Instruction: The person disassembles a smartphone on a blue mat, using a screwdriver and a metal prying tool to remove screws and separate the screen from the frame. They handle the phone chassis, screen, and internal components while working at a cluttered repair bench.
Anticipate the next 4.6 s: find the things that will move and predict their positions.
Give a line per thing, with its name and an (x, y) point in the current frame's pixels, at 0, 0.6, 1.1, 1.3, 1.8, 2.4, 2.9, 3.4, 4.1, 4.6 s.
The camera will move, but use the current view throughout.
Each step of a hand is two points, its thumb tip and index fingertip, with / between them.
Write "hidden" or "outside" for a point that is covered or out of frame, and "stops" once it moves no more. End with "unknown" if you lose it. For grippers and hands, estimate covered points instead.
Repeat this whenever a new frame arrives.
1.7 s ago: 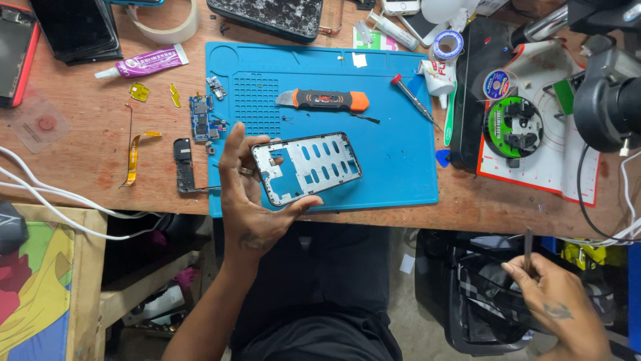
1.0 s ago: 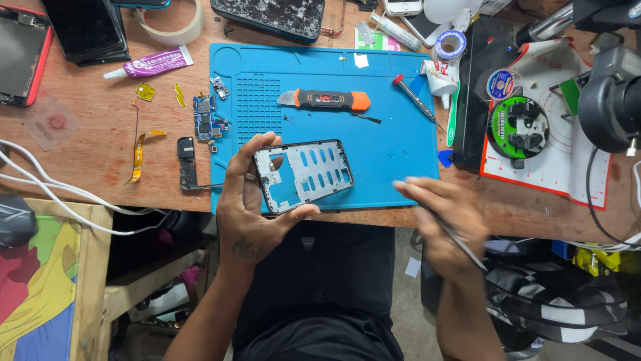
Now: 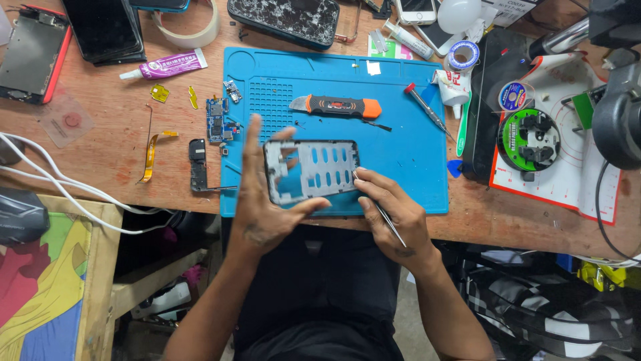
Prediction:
silver and black phone chassis frame: (311, 171) (317, 179) (315, 181) (315, 181) (314, 182) (315, 187) (315, 186) stops
slim metal prying tool: (383, 213) (400, 211) (405, 223) (399, 220) (396, 221) (396, 221) (390, 219) (389, 201) (387, 172) (399, 176)
left hand: (328, 207)/(256, 122) (337, 214)/(314, 151) (362, 198)/(344, 143) (361, 199)/(343, 143) (360, 198)/(341, 145) (364, 195)/(338, 147) (363, 195)/(336, 145) (363, 197)/(338, 145) (362, 197)/(335, 145) (357, 207)/(348, 130)
right hand: (362, 198)/(358, 181) (383, 197)/(377, 178) (386, 206)/(385, 200) (381, 203)/(379, 198) (381, 201)/(379, 197) (383, 200)/(381, 197) (378, 198)/(377, 195) (371, 184)/(371, 178) (367, 163)/(366, 151) (377, 167)/(375, 156)

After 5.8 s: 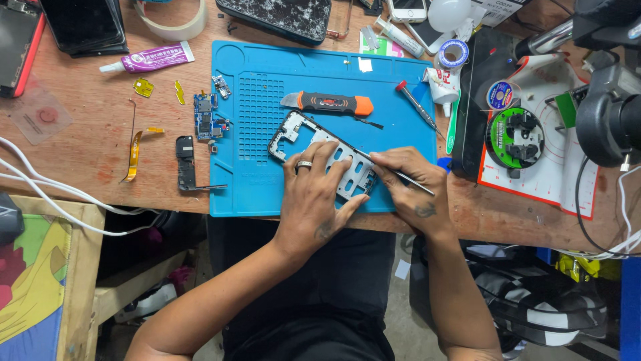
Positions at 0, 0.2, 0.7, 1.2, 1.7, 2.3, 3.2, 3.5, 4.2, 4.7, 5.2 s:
slim metal prying tool: (399, 173) (390, 169) (392, 180) (388, 187) (394, 209) (380, 191) (387, 200) (378, 213) (376, 210) (377, 203) (377, 203)
right hand: (376, 168)/(374, 154) (368, 164)/(366, 150) (372, 175)/(370, 163) (368, 176)/(367, 165) (373, 197)/(372, 189) (362, 182)/(361, 173) (367, 188)/(367, 180) (360, 195)/(364, 189) (357, 192)/(360, 186) (358, 187)/(360, 181) (359, 187)/(361, 180)

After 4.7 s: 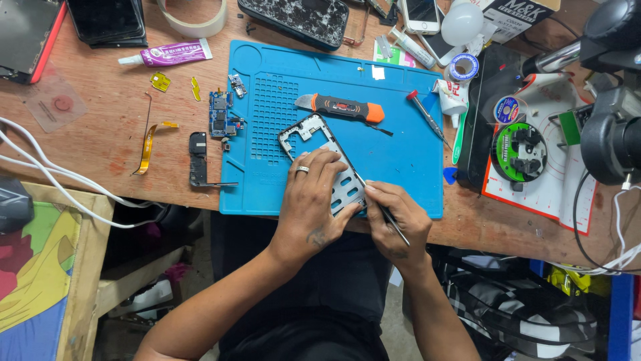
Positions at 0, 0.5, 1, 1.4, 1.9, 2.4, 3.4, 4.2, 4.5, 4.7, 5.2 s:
slim metal prying tool: (384, 210) (384, 209) (383, 206) (371, 180) (373, 192) (370, 182) (380, 186) (367, 174) stops
left hand: (360, 207)/(345, 168) (360, 207)/(345, 168) (360, 208)/(345, 167) (359, 207)/(345, 177) (359, 207)/(342, 173) (357, 208)/(341, 178) (359, 208)/(341, 181) (360, 209)/(342, 181) (358, 207)/(342, 183) (348, 194)/(340, 176) (337, 175)/(321, 130)
right hand: (366, 192)/(368, 186) (367, 192)/(369, 186) (365, 190)/(368, 182) (355, 167)/(356, 155) (356, 176)/(358, 167) (353, 167)/(355, 157) (360, 172)/(362, 162) (352, 165)/(353, 155) stops

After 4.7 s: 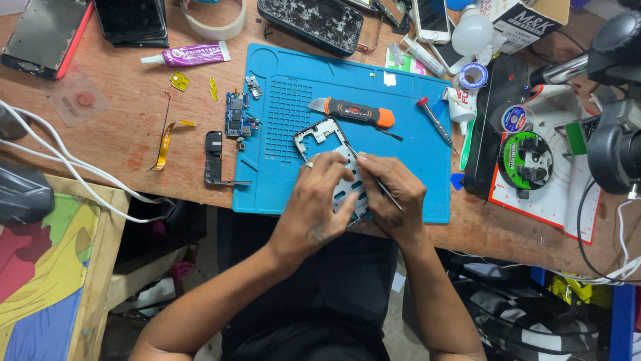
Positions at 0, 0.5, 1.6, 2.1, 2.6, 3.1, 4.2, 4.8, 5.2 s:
slim metal prying tool: (377, 179) (374, 179) (382, 178) (382, 187) (374, 187) (376, 187) (379, 205) (371, 174) (370, 157)
left hand: (357, 197)/(349, 179) (346, 178)/(332, 134) (350, 181)/(330, 139) (351, 182)/(329, 140) (351, 182)/(330, 140) (351, 181)/(330, 140) (350, 181)/(329, 139) (350, 183)/(317, 121) (353, 186)/(314, 123)
right hand: (360, 168)/(361, 157) (357, 167)/(359, 157) (365, 165)/(365, 155) (367, 173)/(369, 164) (361, 172)/(361, 162) (363, 174)/(363, 163) (369, 196)/(364, 178) (360, 167)/(353, 152) (355, 150)/(350, 137)

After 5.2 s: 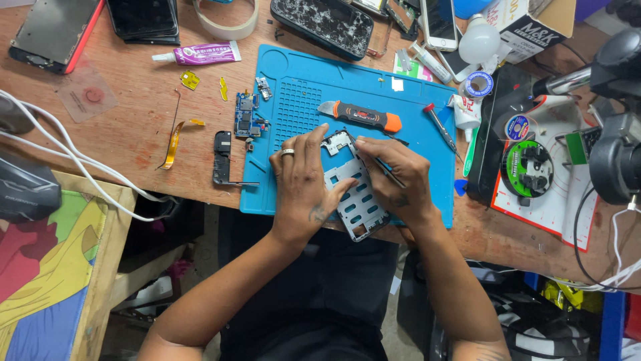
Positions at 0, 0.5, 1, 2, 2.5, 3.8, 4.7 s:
silver and black phone chassis frame: (346, 186) (345, 183) (344, 184) (351, 186) (354, 193) (354, 206) (355, 207)
slim metal prying tool: (379, 161) (371, 165) (370, 166) (411, 234) (429, 244) (424, 221) (407, 220)
left hand: (361, 190)/(324, 127) (358, 188)/(325, 128) (356, 187)/(326, 130) (358, 187)/(330, 144) (357, 195)/(355, 148) (362, 246)/(352, 177) (359, 243)/(347, 181)
right hand: (364, 154)/(359, 141) (353, 154)/(351, 142) (351, 152)/(350, 142) (396, 215)/(398, 209) (413, 227)/(415, 220) (403, 202)/(406, 196) (391, 202)/(394, 198)

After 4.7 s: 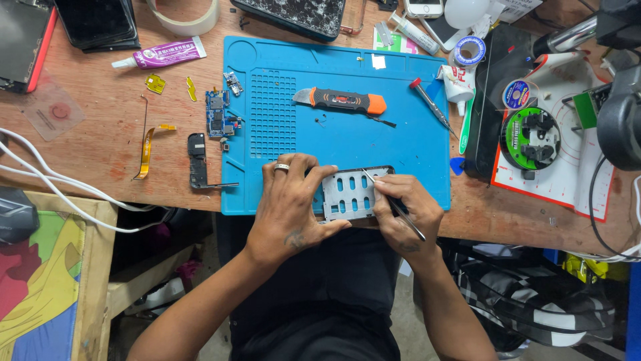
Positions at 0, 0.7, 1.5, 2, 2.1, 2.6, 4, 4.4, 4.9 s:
silver and black phone chassis frame: (340, 196) (340, 195) (338, 195) (339, 196) (339, 195) (333, 179) (338, 189) stops
slim metal prying tool: (395, 206) (380, 211) (382, 210) (381, 209) (386, 208) (415, 204) (398, 198) (416, 207) (414, 207)
left hand: (347, 233)/(330, 170) (353, 230)/(328, 173) (355, 231)/(328, 174) (355, 229)/(327, 175) (354, 229)/(327, 175) (348, 206)/(314, 159) (369, 205)/(350, 140) stops
right hand: (377, 188)/(379, 183) (362, 194)/(364, 189) (367, 192)/(368, 187) (367, 192)/(367, 188) (371, 190)/(371, 186) (399, 185)/(401, 178) (386, 182)/(392, 173) (404, 189)/(404, 182) (403, 189)/(402, 183)

